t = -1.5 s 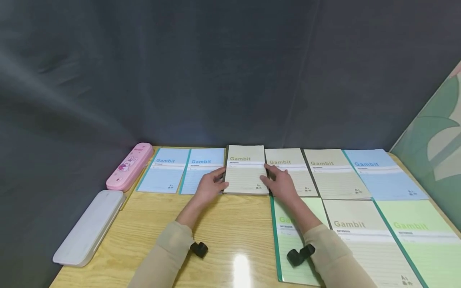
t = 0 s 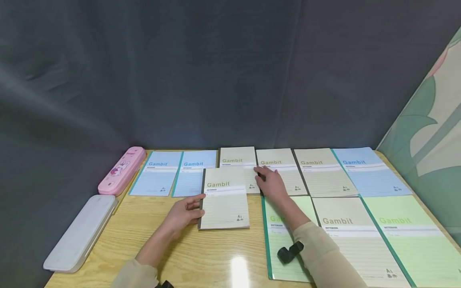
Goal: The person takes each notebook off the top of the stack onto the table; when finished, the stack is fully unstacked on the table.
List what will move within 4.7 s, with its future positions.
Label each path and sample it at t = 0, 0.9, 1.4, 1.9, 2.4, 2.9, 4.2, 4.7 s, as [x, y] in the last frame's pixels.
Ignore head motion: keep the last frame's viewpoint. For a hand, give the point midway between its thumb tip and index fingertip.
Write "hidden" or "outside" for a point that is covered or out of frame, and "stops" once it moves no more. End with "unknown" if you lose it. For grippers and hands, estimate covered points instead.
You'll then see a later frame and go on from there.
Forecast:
beige Gambit notebook: [224, 197] [232, 226] [239, 231] stops
left hand: [210, 204] [215, 234] [221, 240] [223, 238] [222, 229] [214, 198] [227, 176] [227, 176]

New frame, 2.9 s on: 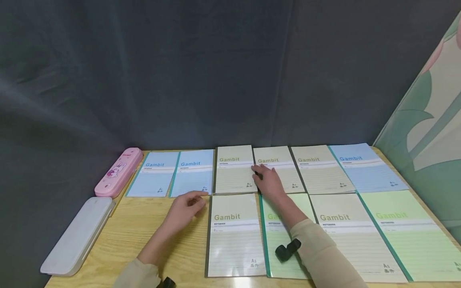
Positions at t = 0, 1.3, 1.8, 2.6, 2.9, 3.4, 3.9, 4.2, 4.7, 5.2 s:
beige Gambit notebook: [235, 169] [235, 169] [235, 169] [232, 169] [228, 172] [220, 183] [213, 192] [208, 198] [199, 207] [190, 216]
left hand: [212, 198] [225, 175] [225, 176] [219, 176] [216, 180] [208, 191] [201, 201] [195, 207] [186, 217] [176, 226]

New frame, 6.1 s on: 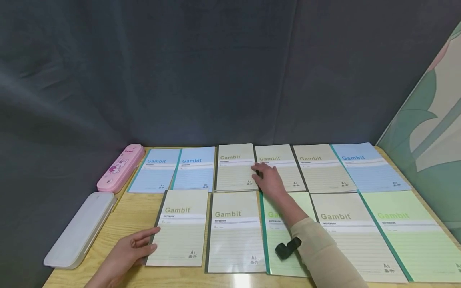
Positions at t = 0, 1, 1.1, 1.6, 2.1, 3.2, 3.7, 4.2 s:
left hand: [164, 236] [165, 238] [165, 239] [166, 233] [182, 218] [213, 180] [220, 172] [222, 169]

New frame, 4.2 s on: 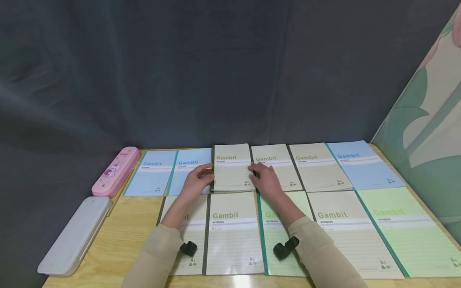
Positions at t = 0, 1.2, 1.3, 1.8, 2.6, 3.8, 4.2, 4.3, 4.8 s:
beige Gambit notebook: [232, 167] [223, 170] [221, 170] [212, 179] [195, 196] [150, 222] [140, 228] [138, 229] [131, 233]
left hand: [218, 170] [212, 175] [211, 176] [201, 186] [183, 204] [134, 233] [122, 238] [121, 238] [114, 242]

